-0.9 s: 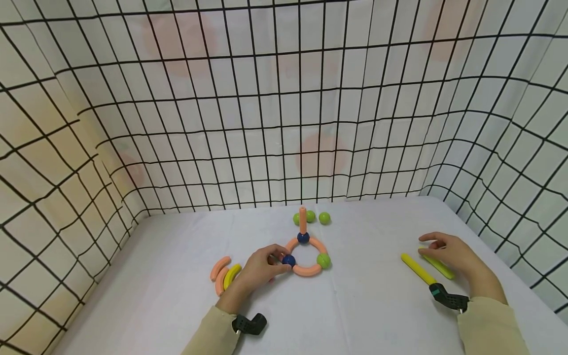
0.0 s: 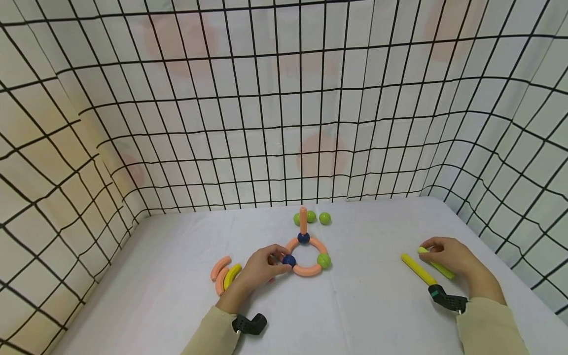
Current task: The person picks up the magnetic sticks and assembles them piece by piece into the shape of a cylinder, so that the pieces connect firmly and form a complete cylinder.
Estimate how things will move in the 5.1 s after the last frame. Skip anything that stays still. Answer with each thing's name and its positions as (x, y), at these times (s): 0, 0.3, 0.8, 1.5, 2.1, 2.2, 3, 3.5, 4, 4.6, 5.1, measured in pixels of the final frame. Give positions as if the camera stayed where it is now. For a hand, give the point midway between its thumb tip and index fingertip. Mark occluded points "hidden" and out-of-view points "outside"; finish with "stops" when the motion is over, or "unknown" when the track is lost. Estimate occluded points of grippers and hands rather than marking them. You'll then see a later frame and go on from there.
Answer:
light green straight magnetic stick: (436, 263) (435, 261) (424, 246) (400, 227) (377, 225) (373, 225) (341, 230) (314, 232) (293, 241) (287, 244) (288, 246)
right hand: (423, 251) (423, 246) (416, 231) (398, 214) (380, 213) (376, 214) (344, 220) (316, 222) (295, 232) (289, 234) (288, 236)

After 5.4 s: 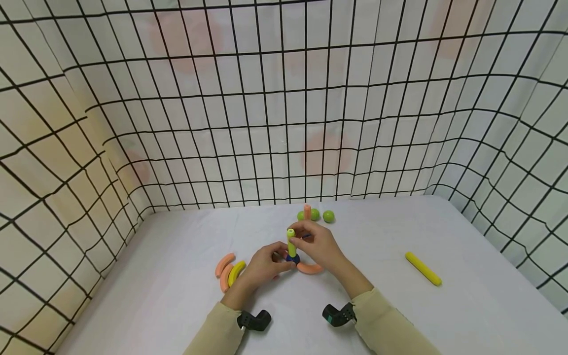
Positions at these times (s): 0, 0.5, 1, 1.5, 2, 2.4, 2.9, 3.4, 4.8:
right hand: (293, 234) (295, 233) (316, 230) (342, 225) (370, 214) (390, 214) (406, 225) (409, 241) (411, 253)

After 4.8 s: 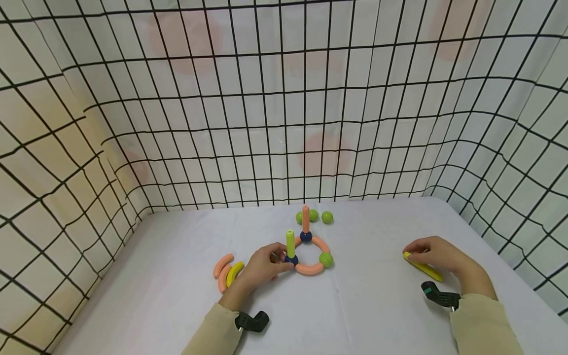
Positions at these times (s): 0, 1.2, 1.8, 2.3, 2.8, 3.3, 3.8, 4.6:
yellow straight magnetic stick: (422, 266) (392, 238) (372, 226) (353, 232) (338, 236) (328, 241) stops
right hand: (409, 255) (390, 224) (375, 213) (356, 221) (341, 226) (331, 231) stops

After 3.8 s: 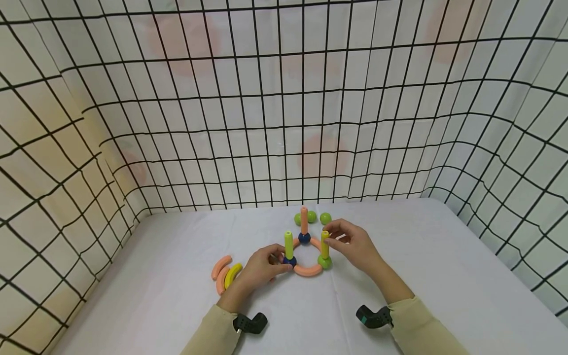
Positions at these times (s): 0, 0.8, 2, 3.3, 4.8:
yellow straight magnetic stick: (325, 245) (326, 244) (341, 246) stops
pink magnetic ring assembly with balls: (307, 255) (307, 256) (308, 256) (311, 258) (320, 262)
left hand: (295, 260) (295, 260) (295, 260) (292, 255) (302, 217)
right hand: (328, 235) (329, 234) (324, 256) (328, 256) (336, 258)

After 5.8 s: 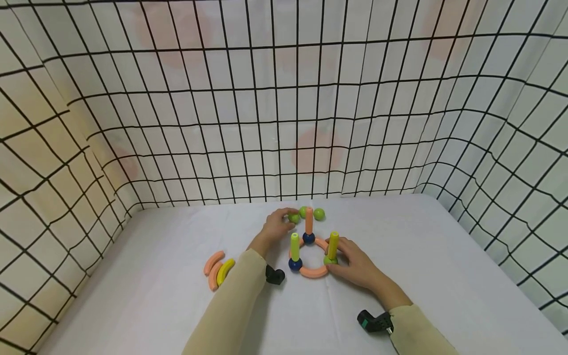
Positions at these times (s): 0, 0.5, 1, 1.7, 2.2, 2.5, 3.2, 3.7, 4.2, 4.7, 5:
green magnetic ball: (295, 218) (293, 225) (290, 220) (295, 208) (302, 203) (306, 202) (309, 203) stops
left hand: (300, 218) (301, 223) (297, 219) (301, 206) (308, 200) (312, 200) (315, 202) (316, 202) (316, 202) (306, 200) (301, 205)

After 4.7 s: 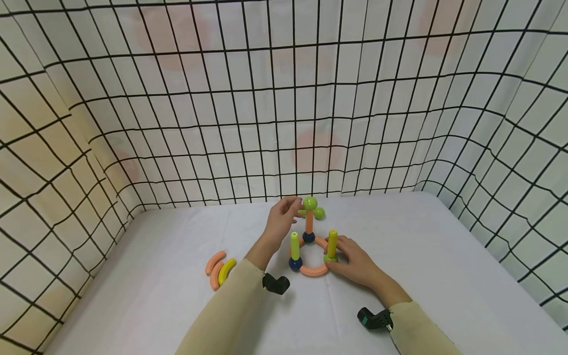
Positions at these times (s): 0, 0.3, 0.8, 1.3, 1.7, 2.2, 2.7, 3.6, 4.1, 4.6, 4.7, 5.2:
green magnetic ball: (303, 212) (303, 212) (303, 212) (303, 212) (304, 212) (305, 214) (302, 223) (290, 229) (282, 230) (275, 225) (274, 223) (277, 220)
left hand: (305, 199) (300, 205) (304, 210) (309, 212) (310, 215) (311, 216) (309, 222) (297, 227) (289, 227) (280, 222) stops

